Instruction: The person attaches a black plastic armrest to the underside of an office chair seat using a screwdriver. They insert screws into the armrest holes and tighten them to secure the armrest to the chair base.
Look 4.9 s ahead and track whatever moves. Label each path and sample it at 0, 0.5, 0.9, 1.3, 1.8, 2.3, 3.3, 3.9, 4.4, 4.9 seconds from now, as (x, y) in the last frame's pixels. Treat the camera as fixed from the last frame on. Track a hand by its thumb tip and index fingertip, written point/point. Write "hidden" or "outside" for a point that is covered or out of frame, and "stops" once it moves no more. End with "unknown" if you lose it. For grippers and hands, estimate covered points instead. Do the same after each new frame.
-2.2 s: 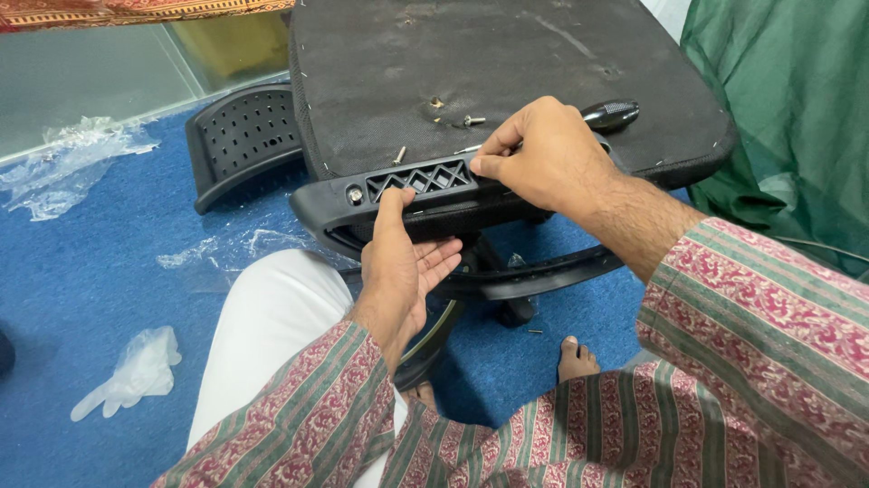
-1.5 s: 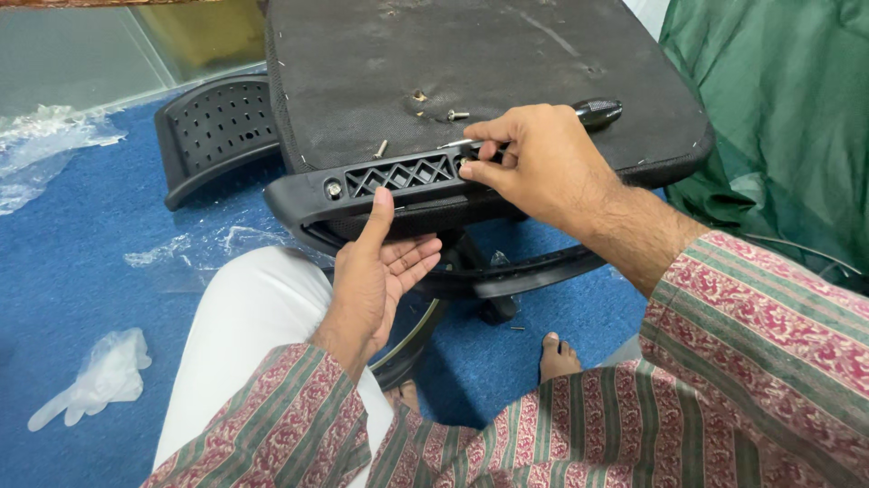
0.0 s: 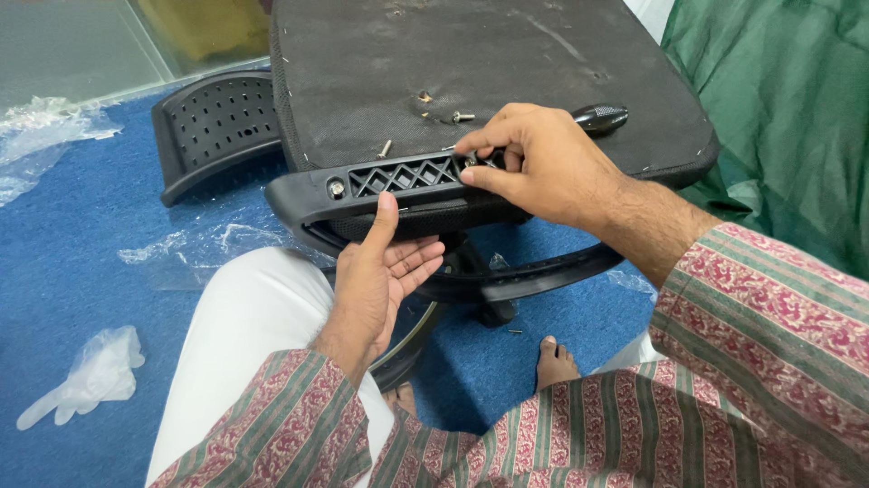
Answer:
right hand: (469, 181)/(462, 154) (466, 177)/(459, 160) (458, 182)/(457, 148) (465, 178)/(465, 151) (459, 173)/(461, 157) (464, 172)/(479, 161) (452, 170)/(476, 160) (465, 152)/(482, 151) (456, 153)/(472, 149) (468, 168)/(471, 159)

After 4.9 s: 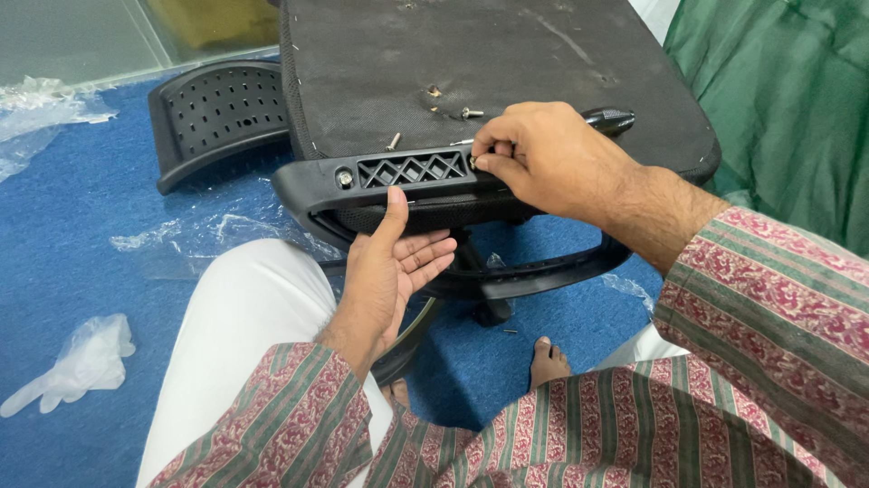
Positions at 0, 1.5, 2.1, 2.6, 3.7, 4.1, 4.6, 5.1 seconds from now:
black-handled screwdriver: (589, 123) (589, 123) (589, 123) (546, 129) (541, 114) (590, 68) (635, 52) (606, 60)
left hand: (391, 191)/(431, 220) (387, 189)/(429, 217) (388, 190)/(431, 220) (388, 191)/(433, 220) (391, 168)/(427, 202) (399, 169)/(424, 203) (407, 175)/(418, 202) (407, 177)/(422, 205)
right hand: (482, 162)/(484, 153) (478, 166)/(481, 153) (509, 120)/(510, 109) (562, 133)/(549, 118) (522, 154)/(510, 99) (555, 92)/(567, 55) (576, 45)/(606, 32) (542, 64)/(570, 43)

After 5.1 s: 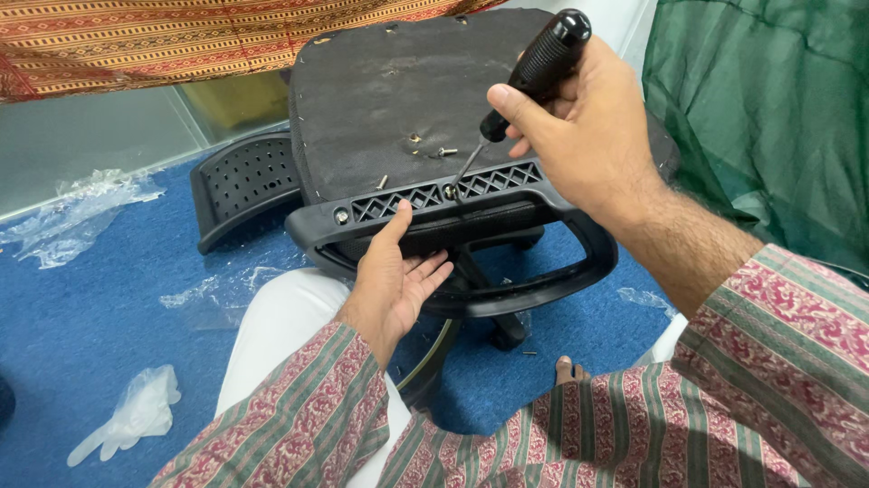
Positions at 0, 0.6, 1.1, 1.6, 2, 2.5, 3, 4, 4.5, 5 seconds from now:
black-handled screwdriver: (517, 99) (496, 93) (499, 91) (492, 89) (479, 93) (468, 92) (467, 92) (466, 94) (473, 97) (466, 93)
left hand: (404, 204)/(424, 228) (405, 212)/(421, 234) (435, 211)/(420, 211) (480, 124)/(459, 63) (490, 96)/(486, 89) (488, 112)/(468, 95) (477, 109)/(474, 94) (475, 130)/(473, 105) (488, 143)/(470, 127) (476, 122)/(469, 114)
right hand: (500, 94)/(524, 72) (464, 123)/(486, 82) (457, 122)/(481, 87) (460, 124)/(469, 97) (472, 111)/(464, 58) (467, 52)/outside (466, 40)/outside (474, 47)/outside (470, 63)/(464, 20) (493, 20)/outside

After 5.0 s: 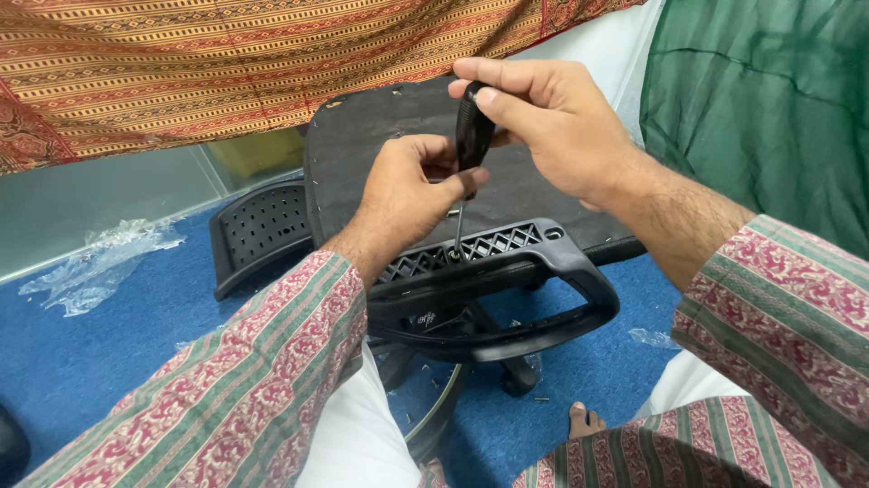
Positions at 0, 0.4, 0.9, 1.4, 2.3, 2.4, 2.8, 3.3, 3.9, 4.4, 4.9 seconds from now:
black-handled screwdriver: (468, 159) (461, 156) (473, 160) (466, 170) (460, 175) (461, 175) (466, 178) (467, 171) (474, 170) stops
left hand: (480, 179)/(475, 171) (476, 170)/(478, 154) (484, 182)/(474, 165) (484, 185)/(475, 171) (489, 193)/(472, 180) (488, 192)/(474, 177) (492, 201)/(474, 186) (486, 196)/(473, 177) (489, 197)/(473, 193) (489, 193)/(477, 180) (488, 196)/(481, 183)
right hand: (489, 100)/(466, 72) (478, 106)/(459, 68) (479, 109)/(457, 86) (466, 125)/(448, 95) (470, 129)/(448, 97) (467, 134)/(452, 104) (461, 145)/(455, 113) (469, 131)/(452, 98) (468, 135)/(468, 105) (480, 119)/(458, 94) (482, 139)/(470, 101)

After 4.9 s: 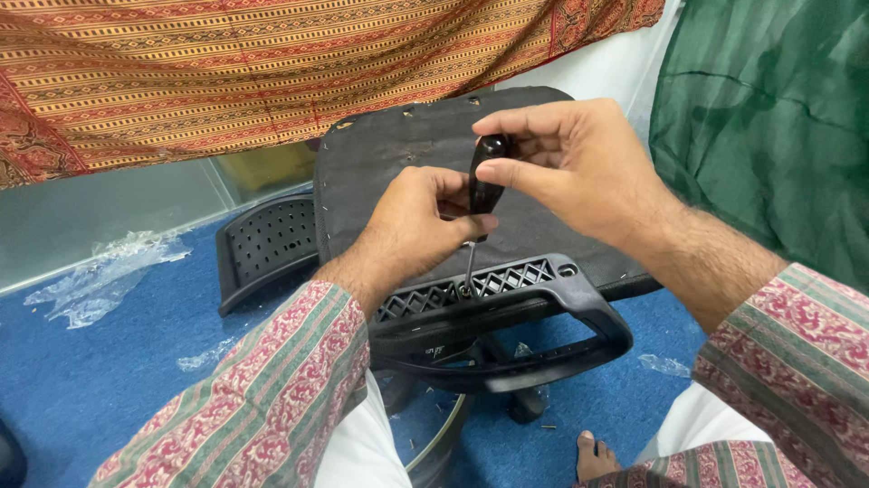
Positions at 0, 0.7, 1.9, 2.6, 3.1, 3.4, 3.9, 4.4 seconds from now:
black-handled screwdriver: (481, 203) (480, 199) (518, 211) (531, 238) (538, 242) (550, 256) (582, 287) (594, 305)
silver screw: hidden hidden (402, 271) hidden hidden hidden hidden (547, 256)
left hand: (494, 226)/(487, 211) (492, 230)/(473, 222) (503, 312)/(492, 309) (406, 277)/(394, 271) (406, 279)/(391, 274) (452, 248)/(444, 247) (529, 261)/(528, 245) (547, 260)/(555, 242)
right hand: (490, 172)/(478, 133) (479, 167)/(459, 126) (572, 164)/(566, 182) (579, 199)/(574, 216) (594, 198)/(563, 224) (564, 207)/(564, 222) (581, 238)/(593, 220) (589, 258)/(598, 247)

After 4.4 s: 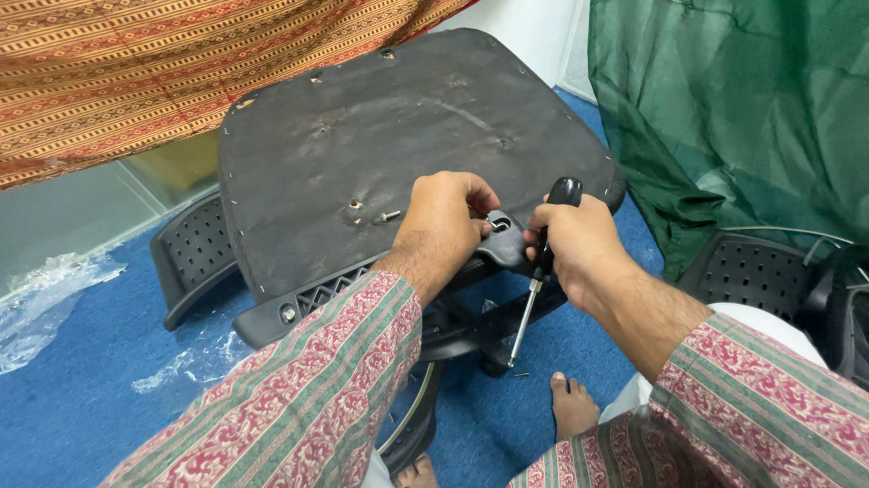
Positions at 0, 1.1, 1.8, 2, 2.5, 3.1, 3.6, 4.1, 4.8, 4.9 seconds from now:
black-handled screwdriver: (542, 266) (546, 273) (546, 278) (548, 281) (502, 316) (502, 305) (520, 318) (527, 309) (525, 154) (520, 123)
silver screw: (483, 224) hidden hidden hidden (505, 224) stops
black plastic armrest: (459, 271) (459, 271) (459, 271) (459, 271) (461, 273) (460, 274) (446, 268) (451, 268) (440, 273) (440, 273)
left hand: (487, 226)/(492, 206) (504, 229)/(505, 215) (506, 230)/(492, 219) (503, 227)/(485, 215) (504, 229)/(495, 223) (505, 229)/(508, 224) (493, 227)/(492, 211) (499, 225)/(491, 216) (453, 223)/(456, 200) (465, 246)/(454, 209)
right hand: (531, 218)/(539, 205) (525, 225)/(539, 216) (523, 227)/(534, 218) (523, 226)/(535, 220) (538, 251)/(530, 264) (551, 246)/(536, 257) (542, 254)/(543, 261) (534, 249)/(550, 250) (511, 146)/(531, 86) (504, 114)/(526, 41)

